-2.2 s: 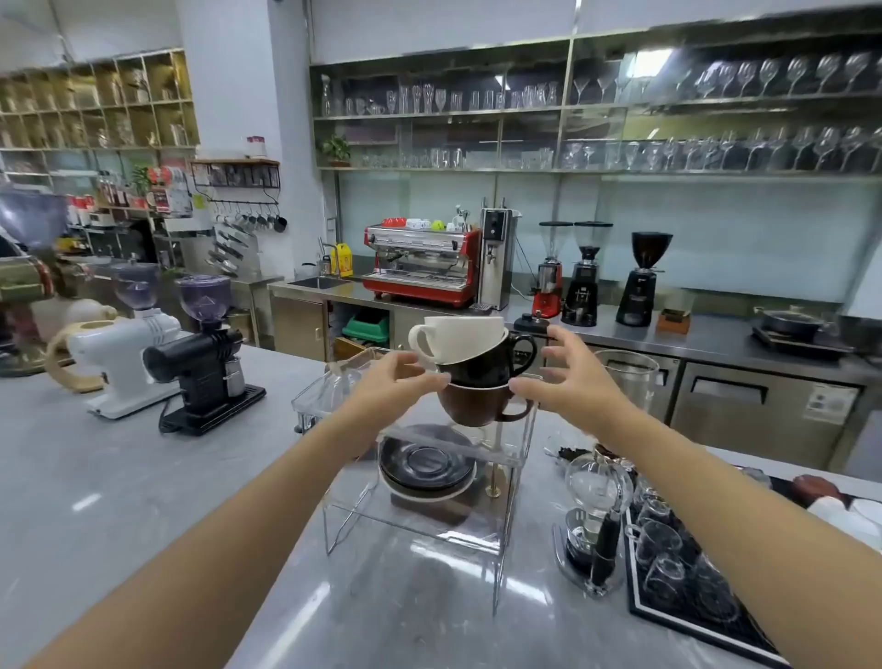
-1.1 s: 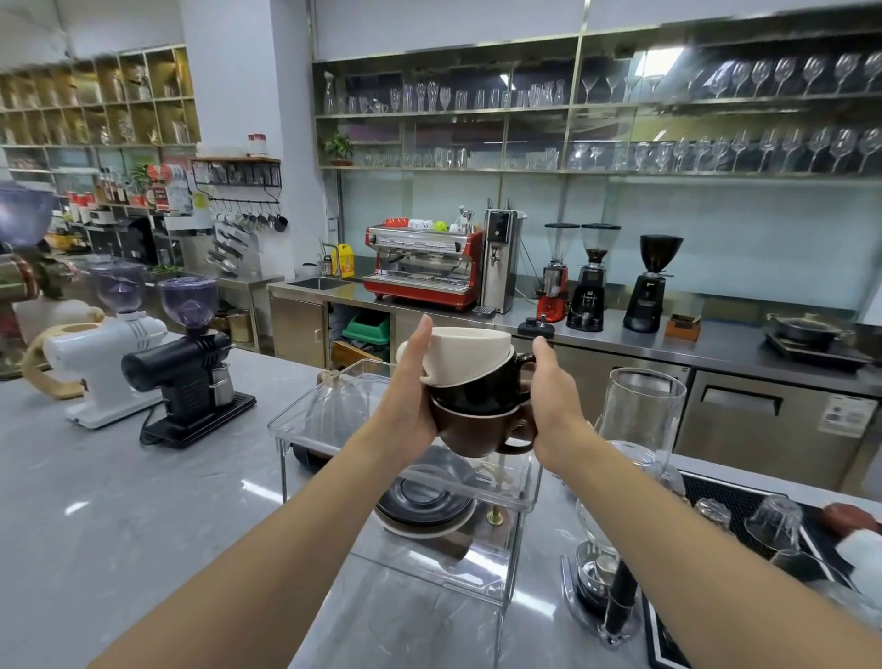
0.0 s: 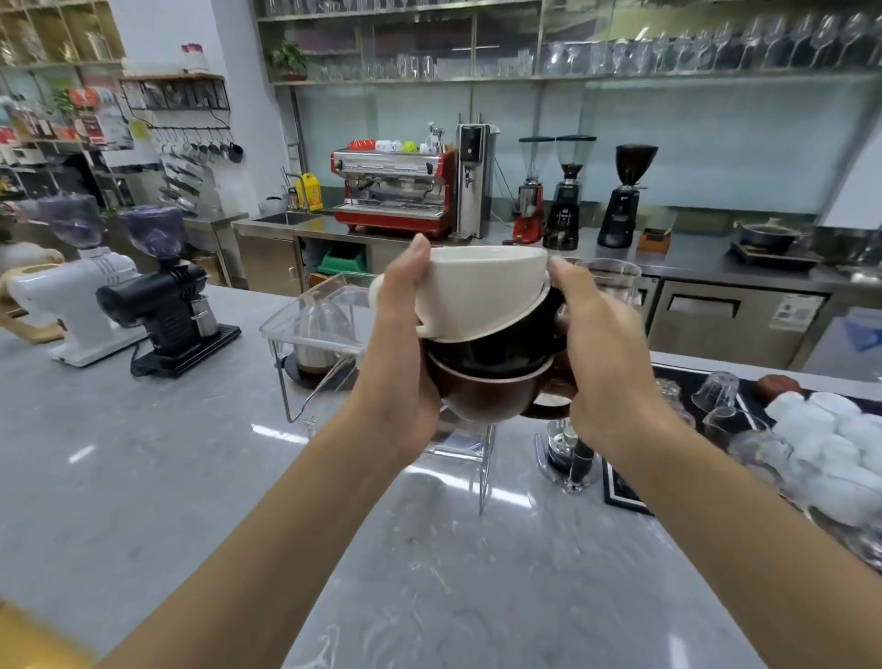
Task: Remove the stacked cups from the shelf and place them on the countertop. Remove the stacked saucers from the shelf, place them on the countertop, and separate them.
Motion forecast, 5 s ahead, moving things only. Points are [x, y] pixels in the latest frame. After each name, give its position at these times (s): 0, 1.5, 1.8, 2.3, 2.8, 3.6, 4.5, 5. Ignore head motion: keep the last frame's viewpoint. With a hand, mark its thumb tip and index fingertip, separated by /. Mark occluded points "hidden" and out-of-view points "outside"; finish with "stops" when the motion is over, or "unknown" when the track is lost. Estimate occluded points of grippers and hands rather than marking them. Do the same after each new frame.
white cup: [477, 290] [550, 509] [552, 509] [554, 515] [548, 523] [558, 520] stops
black cup with white interior: [493, 350] [570, 565] [573, 563] [572, 569] [574, 579] [576, 568] stops
brown cup with white interior: [489, 395] [564, 595] [566, 591] [566, 595] [565, 603] [573, 600] stops
left hand: [421, 247]/[482, 274] [537, 506]/[556, 506] [542, 509]/[549, 505] [540, 519]/[546, 514] [539, 529]/[543, 524] [402, 526]/[437, 504] [329, 405]/[351, 392] [338, 355]/[364, 345]
right hand: [547, 261]/[527, 297] [599, 503]/[578, 502] [602, 505]/[580, 506] [600, 512]/[586, 510] [589, 521]/[584, 516] [612, 489]/[604, 470] [423, 401]/[420, 388] [462, 364]/[461, 354]

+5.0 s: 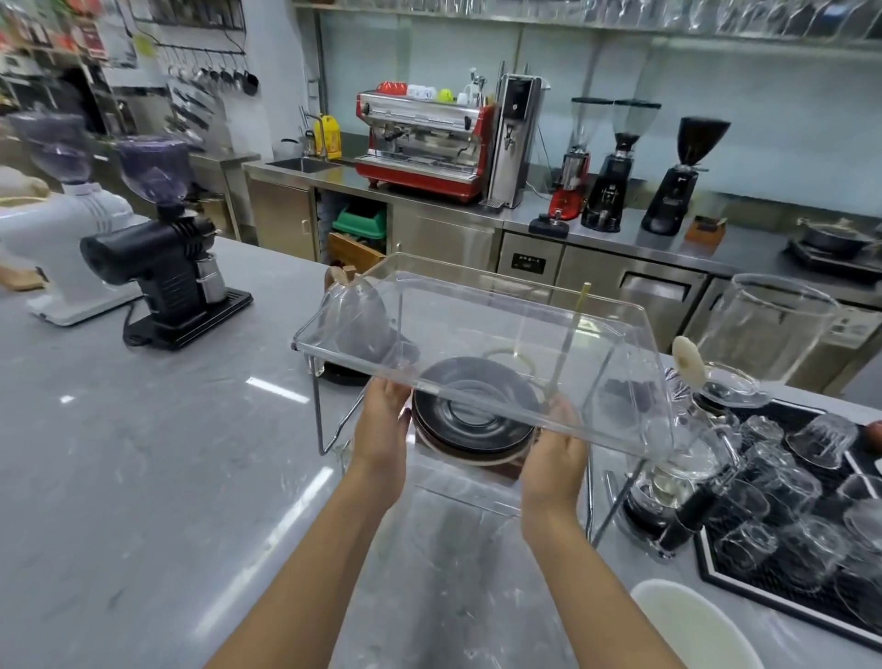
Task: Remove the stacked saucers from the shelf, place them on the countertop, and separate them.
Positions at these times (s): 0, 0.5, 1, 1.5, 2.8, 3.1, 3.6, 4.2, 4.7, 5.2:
black saucer: [474, 403] [475, 403] [471, 406] [457, 430] outside outside outside outside outside outside
brown saucer: [471, 454] [470, 457] [467, 461] [454, 496] hidden hidden hidden hidden hidden outside
white saucer: [471, 463] hidden hidden hidden outside outside outside stops
left hand: [390, 371]/[423, 359] [430, 364]/[410, 352] [389, 361]/[443, 355] [361, 380]/[414, 377] outside outside outside outside outside outside
right hand: [559, 403]/[551, 384] [541, 388]/[518, 385] [544, 388]/[519, 377] [531, 423]/[515, 395] outside outside outside outside outside outside

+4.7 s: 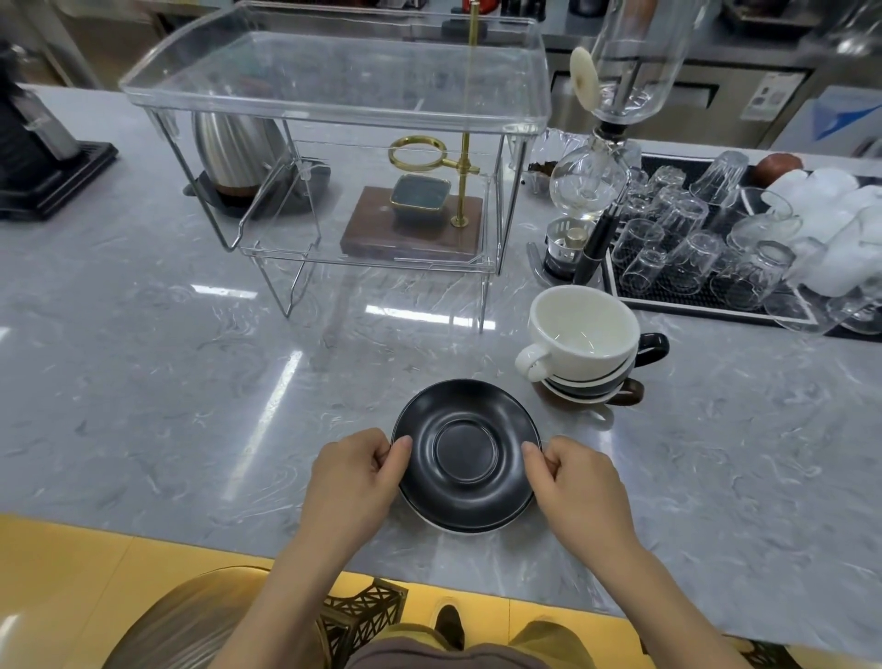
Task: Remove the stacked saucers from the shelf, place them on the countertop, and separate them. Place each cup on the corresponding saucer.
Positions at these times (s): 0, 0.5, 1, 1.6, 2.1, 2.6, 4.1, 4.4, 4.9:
white cup: [582, 332] [582, 332] [582, 332] [582, 332] [582, 332] [582, 332] [584, 326] [617, 299] [748, 317]
black saucer: [466, 451] [486, 458] [585, 493] [637, 506] [626, 502] [624, 502] [632, 508] stops
left hand: [405, 436]/[384, 479] [422, 441]/[404, 487] [532, 469]/[499, 515] [596, 487]/[571, 531] [585, 490]/[573, 534] [589, 487]/[572, 529] [544, 365]/[573, 339] [555, 344]/[594, 323] [668, 357]/[697, 342]
right hand: [526, 445]/[551, 485] [552, 455]/[581, 504] [659, 493]/[701, 550] [719, 502]/[767, 551] [702, 494]/[751, 539] [694, 489]/[750, 533] [621, 354]/[610, 349] [660, 331]/[647, 328] [799, 355]/[783, 349]

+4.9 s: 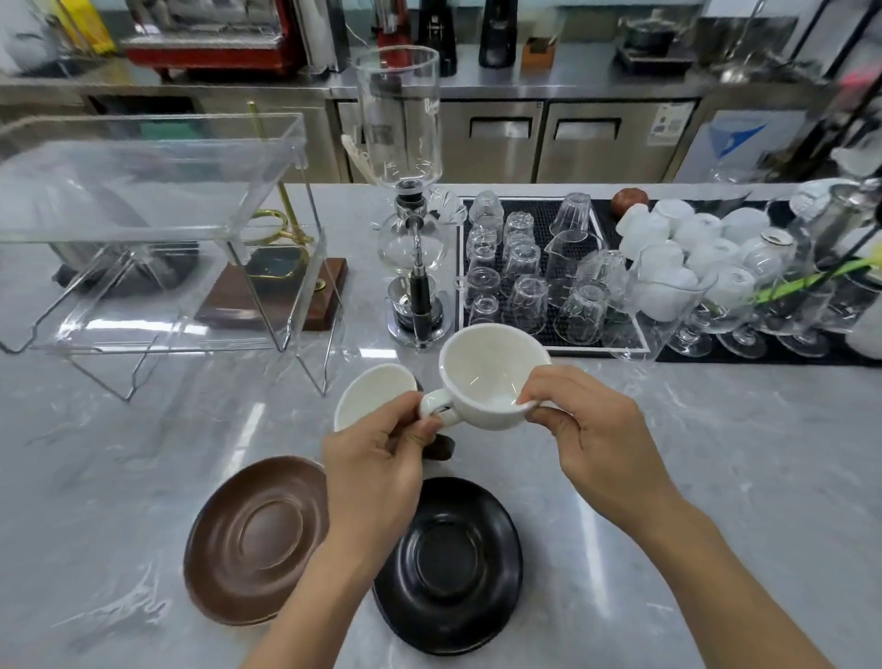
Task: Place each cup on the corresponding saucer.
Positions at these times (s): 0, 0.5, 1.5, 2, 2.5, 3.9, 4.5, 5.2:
white cup: [493, 374] [540, 408] [542, 417] stops
black cup with white interior: [375, 397] [375, 397] [375, 397] [375, 397] [375, 397] [374, 402] [392, 453] [440, 543]
left hand: [428, 420]/[439, 406] [494, 448]/[495, 425] [503, 462]/[503, 446] [453, 486]/[463, 486] [338, 463]/[348, 456] [390, 458]/[357, 380] [404, 537]/[366, 431] [442, 642]/[417, 499]
right hand: [535, 408]/[520, 404] [579, 439]/[568, 437] [580, 455]/[562, 443] [564, 442]/[557, 438] [484, 431]/[472, 424] [432, 401]/[429, 398] [459, 460]/[448, 452] [508, 571]/[493, 555]

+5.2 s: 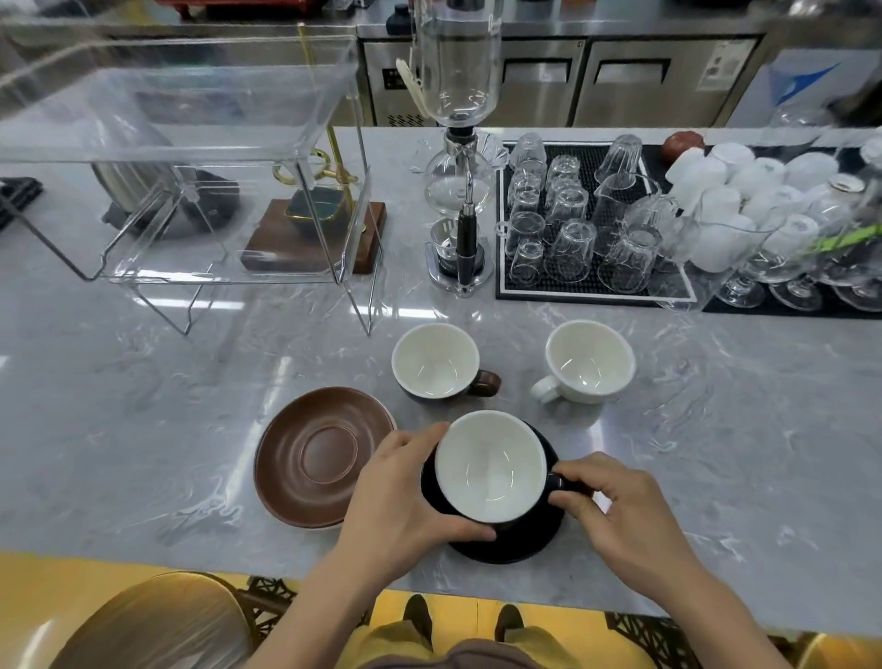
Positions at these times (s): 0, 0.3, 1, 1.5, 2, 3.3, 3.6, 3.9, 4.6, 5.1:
brown cup with white interior: [437, 363] [437, 363] [437, 363] [437, 363] [437, 363] [410, 345] [358, 366] [317, 395] [300, 434] [302, 438]
left hand: [497, 547]/[472, 425] [502, 549]/[474, 423] [498, 548]/[466, 423] [444, 460]/[415, 407] [417, 405]/[401, 377] [339, 328]/[368, 325] [278, 356]/[310, 349] [228, 373]/[269, 370] [201, 413]/[249, 411] [238, 424]/[248, 412]
right hand: [554, 495]/[542, 478] [557, 503]/[545, 482] [546, 512]/[544, 488] [555, 452]/[552, 437] [525, 389]/[521, 383] [465, 377]/[468, 380] [415, 391]/[423, 395] [376, 421]/[388, 425] [367, 445]/[370, 453] [368, 446]/[367, 454]

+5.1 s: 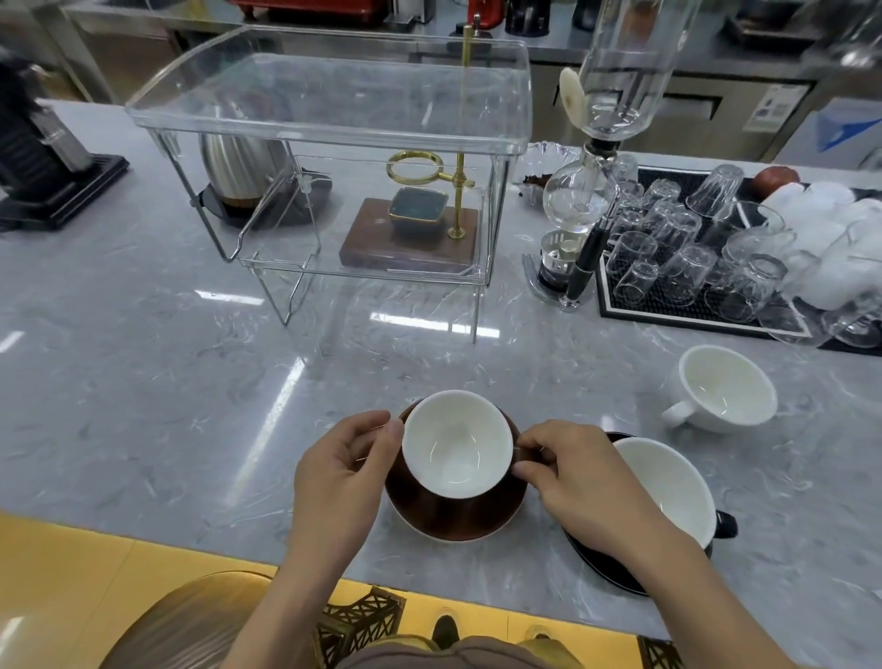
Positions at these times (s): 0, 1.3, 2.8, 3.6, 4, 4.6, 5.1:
brown cup with white interior: [458, 444] [457, 444] [280, 410] [267, 422] [270, 422] [253, 424] [253, 424]
brown saucer: [455, 481] [456, 481] [298, 447] [292, 455] [294, 454] [264, 461] [264, 461]
left hand: [393, 424]/[393, 411] [409, 455]/[389, 451] [230, 428]/[227, 441] [221, 442]/[224, 454] [217, 440]/[192, 451] [334, 380]/[334, 374] [556, 371]/[564, 361]
right hand: [513, 459]/[511, 466] [491, 409]/[501, 404] [306, 371]/[323, 381] [293, 382]/[314, 389] [291, 380]/[320, 373] [458, 329]/[457, 327] [705, 343]/[698, 339]

